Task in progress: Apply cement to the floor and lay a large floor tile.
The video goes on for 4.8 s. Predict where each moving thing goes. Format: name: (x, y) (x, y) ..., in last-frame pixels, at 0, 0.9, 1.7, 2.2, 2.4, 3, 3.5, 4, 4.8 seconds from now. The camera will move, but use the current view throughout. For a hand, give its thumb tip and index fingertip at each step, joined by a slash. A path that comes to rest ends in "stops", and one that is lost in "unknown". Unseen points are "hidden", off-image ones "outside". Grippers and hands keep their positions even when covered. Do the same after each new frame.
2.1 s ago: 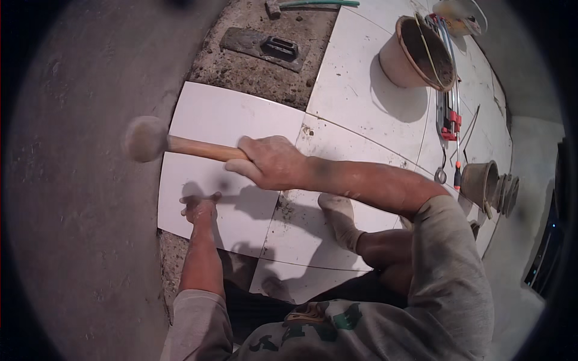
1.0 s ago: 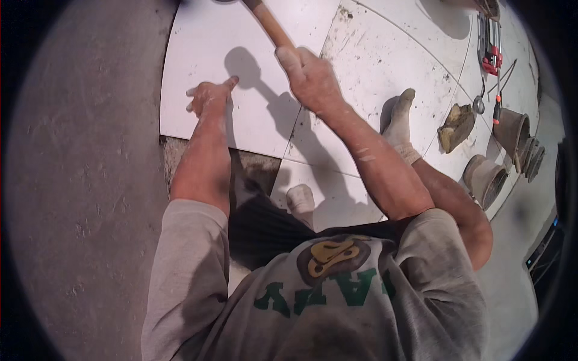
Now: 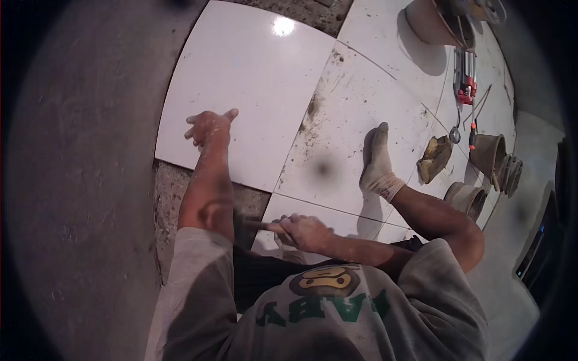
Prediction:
rubber mallet with wooden handle: (255, 225) (255, 231) (259, 223) (277, 152) (348, 57) outside outside outside outside
right hand: (288, 233)/(282, 225) (280, 233)/(273, 223) (284, 234)/(276, 225) (327, 165)/(320, 156) (346, 72)/(348, 73) outside/(363, 1) outside/(352, 4) outside (345, 10)/(347, 8)

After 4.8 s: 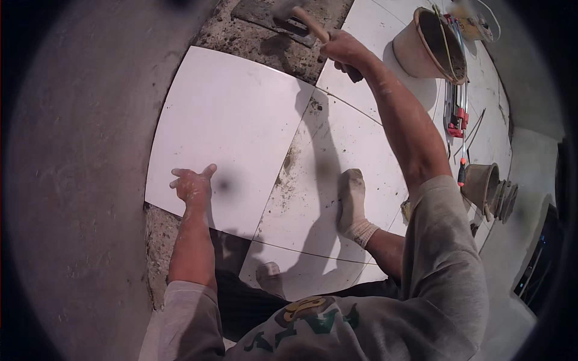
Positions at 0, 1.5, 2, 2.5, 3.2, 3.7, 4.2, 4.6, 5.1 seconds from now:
rubber mallet with wooden handle: (307, 22) (277, 135) (268, 144) (256, 151) (255, 127) (240, 128) (241, 132) (235, 117) (195, 133)
left hand: (214, 169)/(170, 173) (217, 163)/(172, 169) (209, 121)/(179, 123) (206, 123)/(177, 126) (206, 124)/(178, 127) (205, 131)/(179, 128) (208, 133)/(181, 128) (206, 134)/(181, 129) (204, 130)/(181, 124)
right hand: (322, 54)/(326, 51) (285, 167)/(295, 162) (283, 171)/(293, 165) (264, 172)/(275, 171) (269, 146)/(284, 143) (256, 146)/(274, 146) (257, 150)/(275, 148) (251, 131)/(270, 129) (222, 134)/(235, 126)

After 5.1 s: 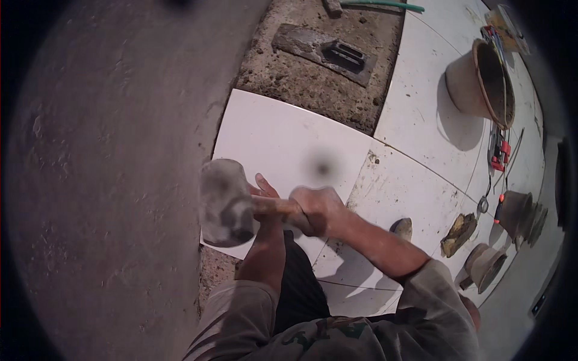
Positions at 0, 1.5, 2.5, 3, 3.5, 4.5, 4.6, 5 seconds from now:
rubber mallet with wooden handle: (257, 207) (323, 183) (324, 184) (355, 184) (349, 183) (370, 237) (335, 234) (334, 231)
left hand: (257, 177)/(233, 176) (293, 175)/(264, 176) (300, 178)/(270, 178) (296, 178)/(268, 179) (297, 178)/(267, 179) (287, 190)/(274, 173) stops
right hand: (287, 210)/(298, 197) (334, 205)/(337, 208) (336, 221)/(335, 216) (347, 217)/(347, 211) (350, 213)/(351, 208) (348, 256)/(348, 249) (334, 251)/(338, 246) (336, 251)/(342, 244)

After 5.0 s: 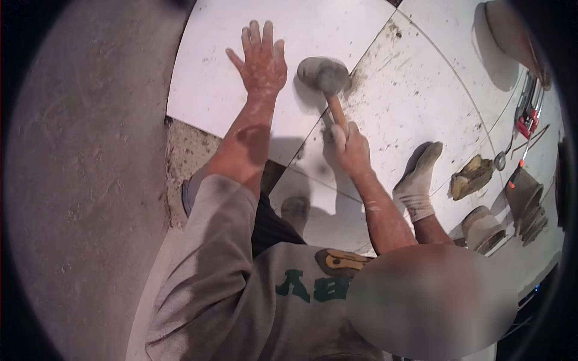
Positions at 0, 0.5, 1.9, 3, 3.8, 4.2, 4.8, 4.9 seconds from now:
rubber mallet with wooden handle: (333, 103) (370, 31) outside (333, 67) (361, 100) (370, 78) (394, 92) (410, 101)
left hand: (281, 47)/(269, 24) (278, 44)/(241, 34) (272, 53)/(238, 39) (272, 44)/(239, 32) (278, 59)/(242, 33) (303, 148)/(284, 107) (363, 48)/(335, 8) (377, 32)/outside
right hand: (333, 129)/(341, 127) (361, 80)/(361, 85) (280, 41)/(301, 39) (332, 94)/(346, 95) (360, 125)/(366, 133) (375, 111)/(377, 121) (392, 121)/(390, 130) (404, 126)/(398, 136)

